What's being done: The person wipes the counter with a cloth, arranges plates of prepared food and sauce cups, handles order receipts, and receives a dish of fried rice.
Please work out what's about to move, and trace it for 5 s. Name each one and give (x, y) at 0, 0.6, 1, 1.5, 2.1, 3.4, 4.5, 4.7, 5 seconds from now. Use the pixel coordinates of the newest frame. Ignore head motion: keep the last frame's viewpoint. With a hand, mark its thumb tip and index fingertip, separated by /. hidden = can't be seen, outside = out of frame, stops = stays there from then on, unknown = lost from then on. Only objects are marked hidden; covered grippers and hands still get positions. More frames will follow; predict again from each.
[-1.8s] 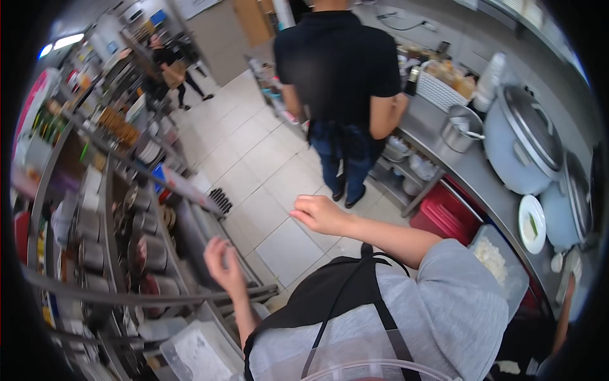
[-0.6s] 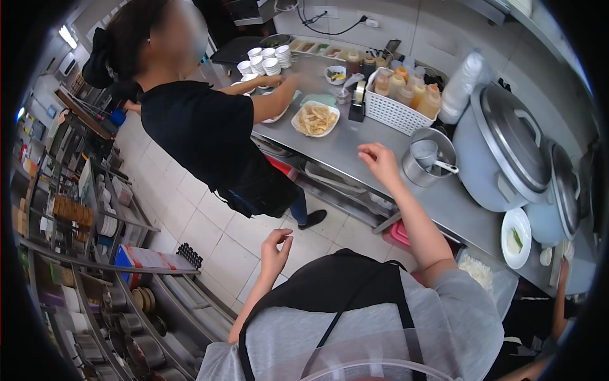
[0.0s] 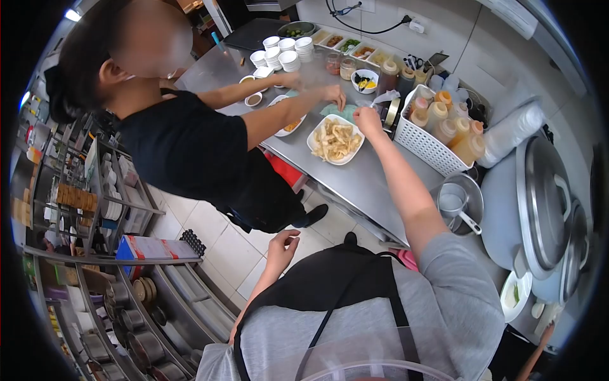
crumpled green cloth: (341, 111) (336, 110) (390, 152) (354, 184) (395, 178) (408, 121) (398, 167) (401, 179) (393, 148)
white plate of orange-brown fried pieces: (288, 117) (288, 117) (288, 117) (288, 117) (287, 101) (378, 107) (390, 118) (391, 135) (388, 185)
left hand: (297, 239)/(297, 233) (306, 202)/(308, 197) (310, 201)/(313, 197) (293, 151)/(297, 151) (289, 120)/(289, 113) (368, 127)/(372, 125) (379, 137)/(381, 136) (369, 149)/(375, 146) (359, 187)/(369, 182)
right hand: (356, 116)/(355, 115) (349, 107)/(347, 107) (403, 160)/(412, 155) (342, 193)/(341, 180) (397, 167)/(410, 169) (420, 115)/(419, 106) (415, 155)/(418, 153) (417, 166)/(418, 167) (403, 139)/(402, 142)

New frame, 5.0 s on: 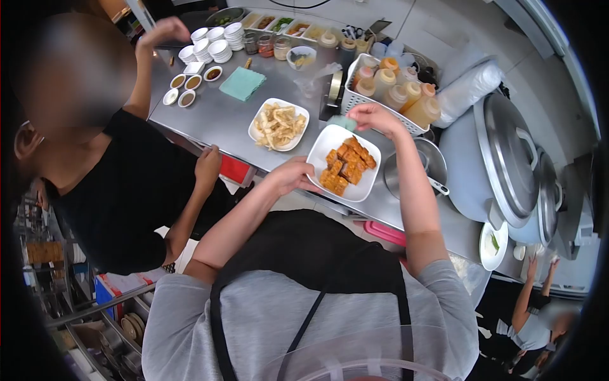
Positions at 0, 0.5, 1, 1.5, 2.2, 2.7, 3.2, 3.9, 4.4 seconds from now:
crumpled green cloth: (343, 124) (348, 155) (306, 187) (337, 140) (264, 164) (349, 152) (360, 156) stops
white plate of orange-brown fried pieces: (344, 164) (259, 95) (216, 105) stops
white plate of pale fried strips: (279, 125) (279, 125) (279, 125) (276, 123) (289, 115) (290, 129) (290, 128) (290, 129) (269, 103)
left hand: (314, 172)/(323, 163) (255, 120)/(261, 113) (221, 116)/(221, 112) (251, 131)/(255, 129) (267, 129)/(271, 120) (273, 142)/(270, 134) (277, 151)/(251, 120) (278, 149)/(253, 126) (271, 147)/(254, 127)
right hand: (353, 113)/(351, 116) (351, 147)/(350, 138) (301, 196)/(292, 188) (342, 160)/(337, 144) (267, 179)/(262, 174) (362, 166)/(356, 153) (310, 142)/(314, 122) (303, 149)/(305, 143) (337, 144)/(339, 131)

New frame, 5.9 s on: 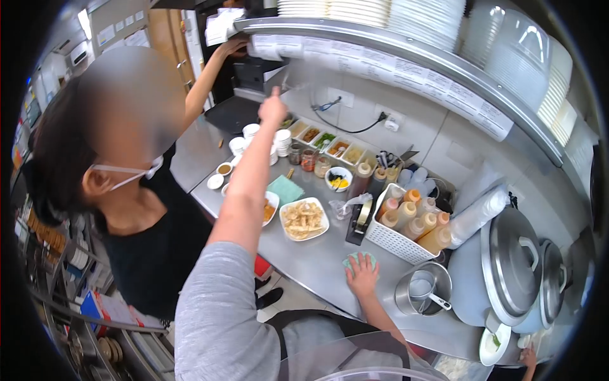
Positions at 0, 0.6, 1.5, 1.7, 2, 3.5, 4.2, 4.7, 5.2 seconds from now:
crumpled green cloth: (360, 263) (367, 260) (374, 301) (414, 331) (462, 342) (347, 299) (363, 295) (374, 291) (374, 289)
left hand: (280, 105)/(276, 89) (272, 80)/(265, 67) outside outside outside (310, 300)/(310, 280) (327, 306)/(332, 291) (344, 312)/(351, 301) (344, 313)/(352, 303)
right hand: (348, 271)/(352, 257) (350, 269)/(355, 256) (357, 305)/(359, 292) (406, 338)/(410, 327) (458, 335)/(467, 334) (337, 308)/(338, 293) (309, 302)/(302, 295) (356, 297)/(361, 284) (355, 297)/(361, 283)

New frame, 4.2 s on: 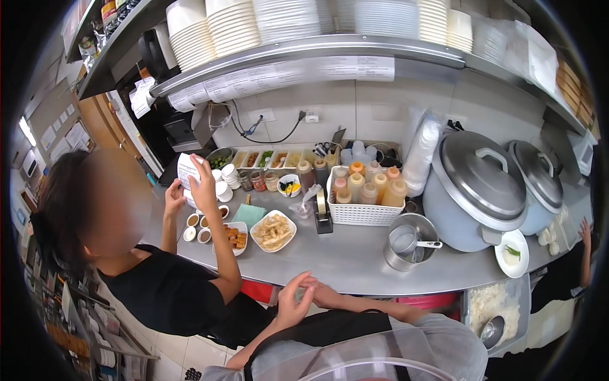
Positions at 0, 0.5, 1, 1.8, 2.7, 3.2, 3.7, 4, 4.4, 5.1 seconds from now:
left hand: (312, 288)/(308, 273) (328, 287)/(329, 274) (328, 288)/(330, 275) (326, 289)/(328, 284) (325, 290)/(327, 283) (326, 289)/(328, 282) (319, 312)/(326, 309) outside outside (310, 289)/(318, 275)
right hand: (310, 299)/(300, 296) (347, 275)/(345, 262) (347, 276)/(345, 262) (347, 277)/(345, 263) (346, 276)/(345, 262) (347, 276)/(346, 262) (348, 276)/(347, 262) (345, 273)/(344, 259) (342, 270)/(341, 256) (391, 133)/(391, 123)

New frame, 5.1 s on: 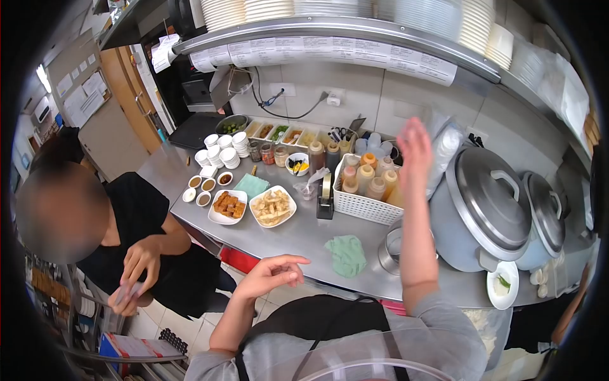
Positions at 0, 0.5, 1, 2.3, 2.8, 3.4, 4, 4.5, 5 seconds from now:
crumpled green cloth: (346, 255) (346, 255) (341, 254) (323, 233) (323, 230) (323, 231) (295, 240) (423, 320) (431, 323)
white plate of meat and broccoli: hidden hidden hidden hidden hidden (431, 281) (431, 281) (431, 281) (424, 296)
right hand: (412, 131)/(414, 121) (436, 83)/(436, 83) (342, 258)/(346, 245) (327, 239)/(330, 226) (327, 237)/(330, 225) (327, 237)/(330, 225) (290, 257)/(291, 242) (429, 318)/(429, 317) (432, 319)/(433, 314)

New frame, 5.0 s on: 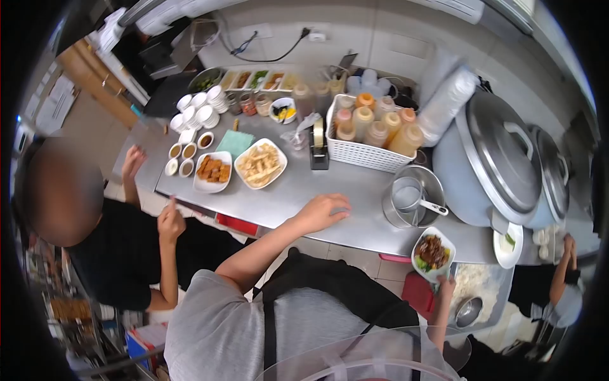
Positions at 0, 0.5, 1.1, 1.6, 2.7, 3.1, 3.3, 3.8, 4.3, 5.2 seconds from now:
crumpled green cloth: (440, 280) (359, 226) (358, 201) hidden (359, 199) (359, 199) (359, 197) (359, 191) (359, 185) (356, 198)
white plate of meat and broccoli: (433, 253) (329, 214) (315, 198) stops
left hand: (347, 214)/(348, 206) (307, 193)/(315, 190) (122, 130)/(86, 124) (47, 298)/(48, 289) (180, 362)/(133, 356) (151, 316)/(105, 314) (141, 184)/(101, 169) (366, 319)/(436, 323) outside (285, 176)/(287, 171)
right hand: (440, 276)/(441, 271) (355, 227)/(354, 221) (348, 208)/(352, 196) unknown

